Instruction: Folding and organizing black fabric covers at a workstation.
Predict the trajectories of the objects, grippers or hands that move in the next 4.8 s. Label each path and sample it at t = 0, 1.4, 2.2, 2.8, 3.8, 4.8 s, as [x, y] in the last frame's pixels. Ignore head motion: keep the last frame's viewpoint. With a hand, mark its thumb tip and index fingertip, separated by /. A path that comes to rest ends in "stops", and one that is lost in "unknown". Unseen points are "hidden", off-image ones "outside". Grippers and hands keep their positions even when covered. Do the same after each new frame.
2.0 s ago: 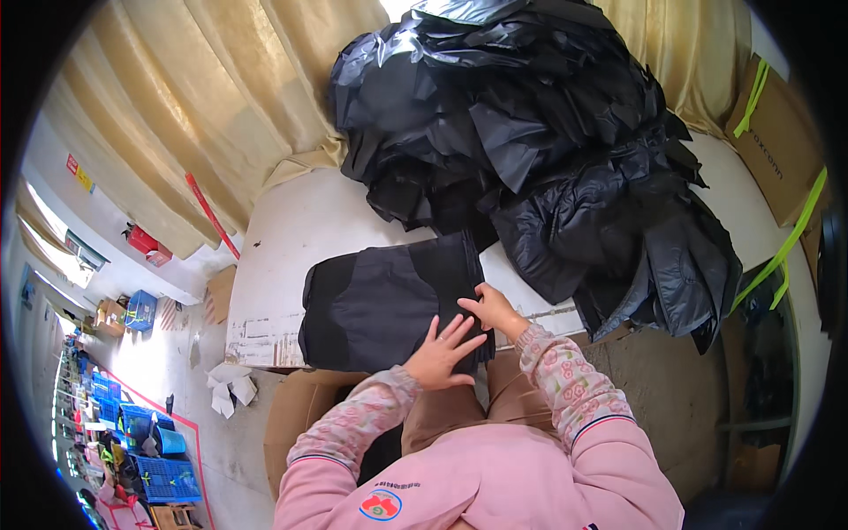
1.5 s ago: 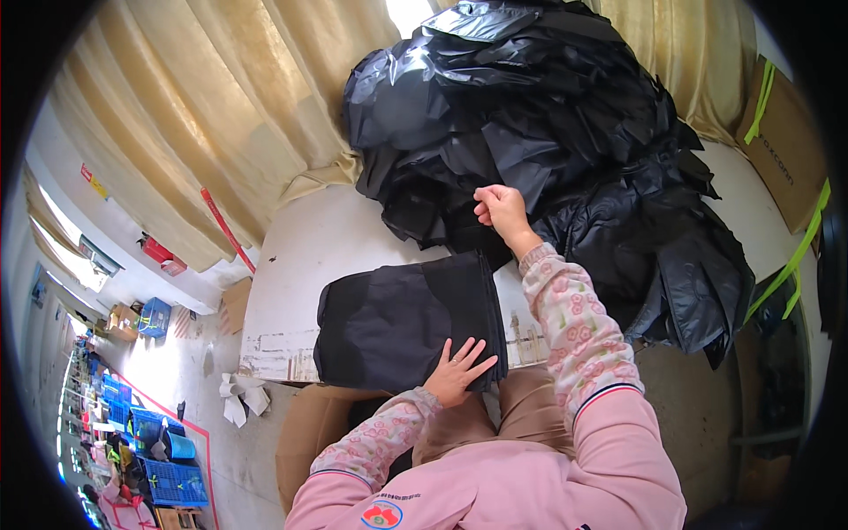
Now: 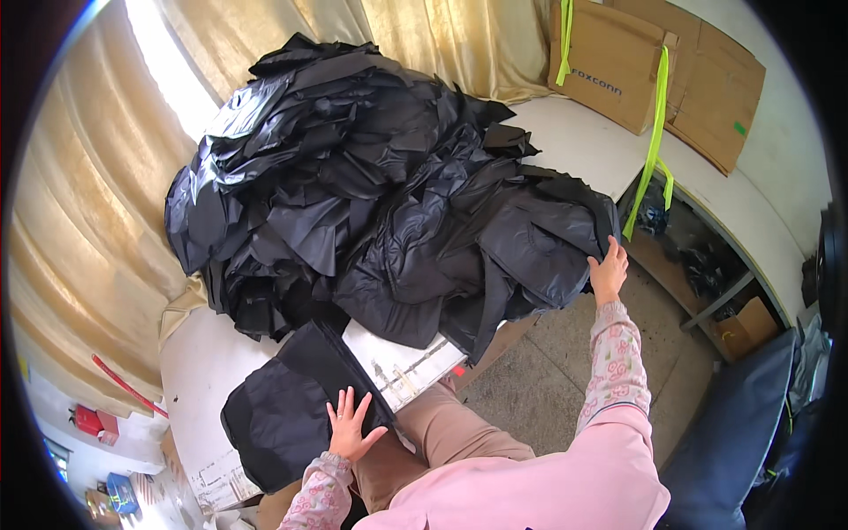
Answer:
black fabric cover with mesh panels: [546, 242] [340, 361] [351, 391] [365, 375] [316, 401] [323, 416]
left hand: [387, 431]/[369, 397] [308, 389]/[308, 358] [335, 369]/[302, 342] [335, 387]/[328, 350] [309, 425]/[314, 372] [279, 397]/[274, 360]
right hand: [597, 256]/[604, 248] [453, 333]/[445, 335] [361, 376]/[347, 341] [372, 339]/[360, 315] [391, 359]/[365, 328] [372, 394]/[364, 357]

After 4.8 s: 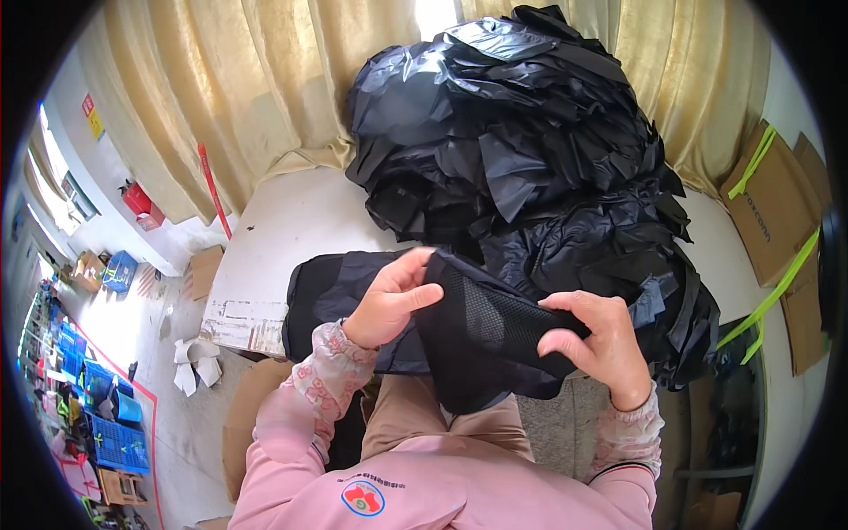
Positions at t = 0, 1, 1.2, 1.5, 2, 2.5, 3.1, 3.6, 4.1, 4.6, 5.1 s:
black fabric cover with mesh panels: [488, 331] [542, 273] [495, 278] [469, 347] [449, 282] [387, 306] [454, 299] [448, 309] stops
black fabric cover with mesh panels: hidden hidden hidden hidden hidden hidden [626, 296] [625, 283] [635, 280] [603, 275] [565, 332]
left hand: [439, 290]/[453, 256] [468, 349]/[486, 347] [495, 333]/[515, 332] [365, 304]/[420, 300] [298, 260]/[309, 261] [314, 294]/[300, 274] [433, 384]/[452, 349] [430, 385]/[446, 348] [432, 388]/[445, 348] [509, 343]/[510, 291] [525, 341]/[555, 290]
right hand: [539, 339]/[553, 305] [638, 206]/[613, 193] [576, 242]/[568, 232] [554, 295]/[562, 290] [558, 270]/[555, 256] [455, 312]/[465, 298] [474, 235]/[476, 239] [617, 318]/[635, 308] [604, 303]/[612, 301] [544, 322]/[552, 318] [569, 338]/[561, 340]

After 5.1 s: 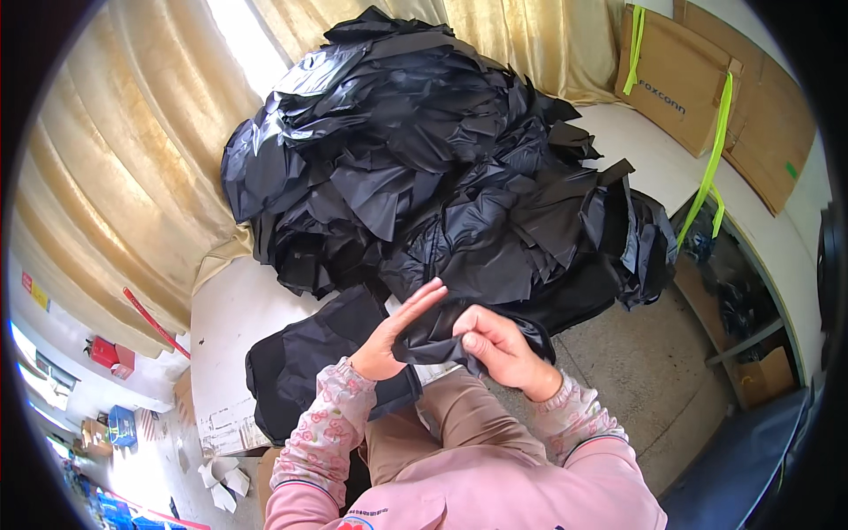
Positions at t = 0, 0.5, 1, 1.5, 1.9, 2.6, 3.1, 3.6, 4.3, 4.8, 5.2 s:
black fabric cover with mesh panels: [457, 331] [417, 347] [393, 392] [369, 376] [297, 404] [318, 383] [315, 322] [314, 391] [258, 336] [280, 374] [310, 363]
left hand: [435, 351]/[440, 290] [353, 311]/[369, 302] [350, 380]/[378, 340] [337, 365]/[380, 363] [346, 317]/[384, 305] [319, 312]/[323, 326] [388, 370]/[406, 344] [229, 365]/[273, 348] [168, 360]/[178, 358] [390, 406]/[379, 366] [397, 416]/[404, 378]
right hand: [463, 336]/[460, 339] [483, 336]/[482, 319] [477, 304]/[479, 283] [469, 268]/[458, 258] [394, 342]/[390, 305] [434, 308]/[435, 290] [434, 161]/[421, 166] [474, 263]/[480, 257] [331, 305]/[319, 252] [383, 348]/[397, 325] [390, 261]/[394, 263]

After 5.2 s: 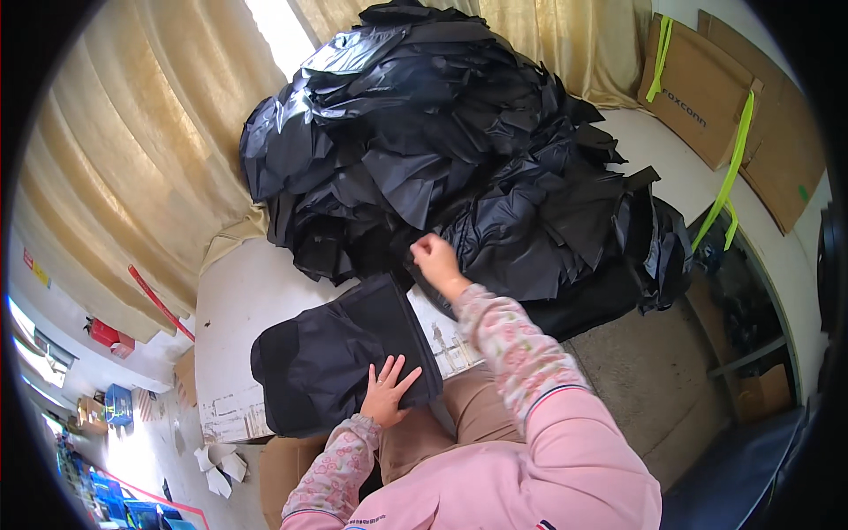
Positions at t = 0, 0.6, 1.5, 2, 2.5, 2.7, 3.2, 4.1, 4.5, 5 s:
black fabric cover with mesh panels: [344, 355] [283, 399] stops
black fabric cover with mesh panels: [510, 245] [479, 264] [478, 328] [447, 361] [423, 373] [404, 374] [361, 410] [395, 412] [420, 251] [396, 375]
left hand: [410, 410]/[421, 371] [424, 394]/[419, 360] [478, 384]/[475, 354] [391, 339]/[406, 326] [360, 365]/[406, 347] [355, 341]/[400, 329] [342, 318]/[363, 306] [347, 322]/[359, 341] [398, 383]/[410, 338] [395, 332]/[401, 308]
right hand: [414, 250]/[417, 252] [500, 281]/[505, 277] [512, 262]/[530, 252] [517, 274]/[514, 257] [489, 309]/[469, 273] [469, 302]/[461, 263] [465, 332]/[461, 307] [508, 317]/[505, 297] [534, 122]/[507, 115] [455, 241]/[452, 240]

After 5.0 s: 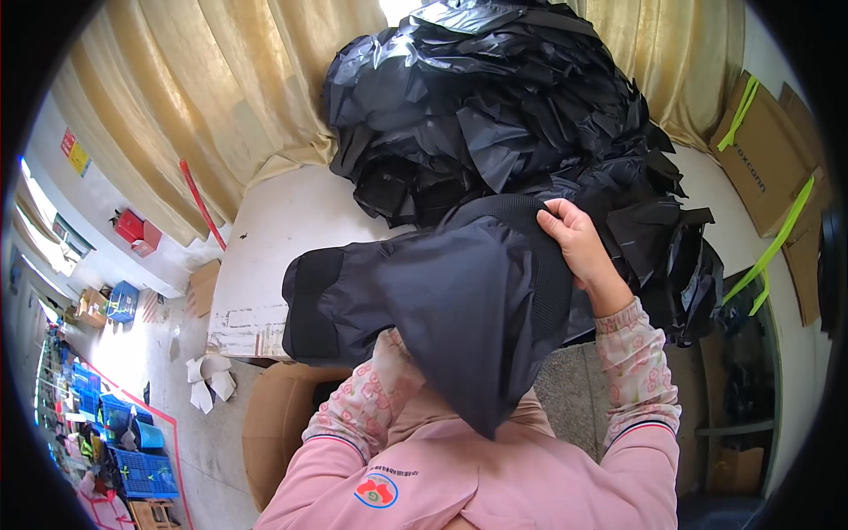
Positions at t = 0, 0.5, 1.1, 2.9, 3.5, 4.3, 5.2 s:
black fabric cover with mesh panels: [477, 305] [522, 233] [426, 265] [323, 257] [369, 276] [368, 299] [372, 292]
black fabric cover with mesh panels: [544, 330] [544, 330] [544, 330] [544, 330] [544, 330] [544, 330] [537, 275]
left hand: [457, 279]/[466, 259] [359, 266]/[373, 259] [432, 314]/[451, 315] [389, 295]/[412, 289] [283, 284]/[275, 270] [294, 289]/[280, 268] [436, 365]/[443, 318]
right hand: [541, 210]/[536, 209] [636, 164]/[622, 153] [341, 113]/[368, 94] [252, 126]/[254, 82] [468, 282]/[470, 246] [435, 273]/[451, 262] [487, 289]/[502, 278]

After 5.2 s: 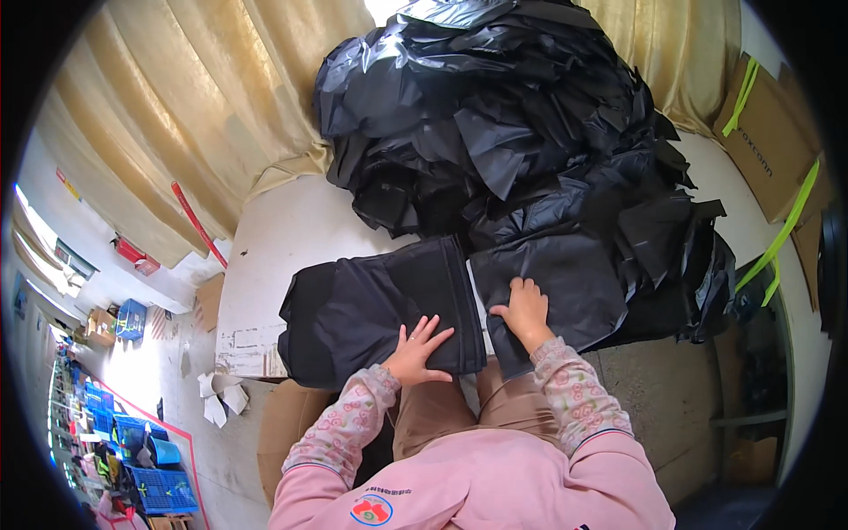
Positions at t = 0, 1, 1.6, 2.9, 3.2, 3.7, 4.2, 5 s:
black fabric cover with mesh panels: [378, 315] [394, 348] [394, 348] [394, 348] [394, 348] hidden hidden hidden
black fabric cover with mesh panels: [550, 291] [533, 336] [537, 365] [547, 229] [521, 244] [477, 313] [479, 307] [375, 322]
left hand: [449, 381]/[453, 332] [476, 282]/[496, 276] [482, 334]/[502, 312] [461, 354]/[466, 333] [431, 308]/[451, 315] [374, 277]/[395, 249] [336, 309]/[348, 288] [300, 305]/[287, 290]
right hand: [498, 299]/[513, 287] [584, 373]/[589, 352] [619, 292]/[627, 263] [647, 123]/[632, 130] [562, 130]/[546, 143] [543, 220]/[547, 218] [592, 213]/[592, 211] [453, 315]/[467, 289]

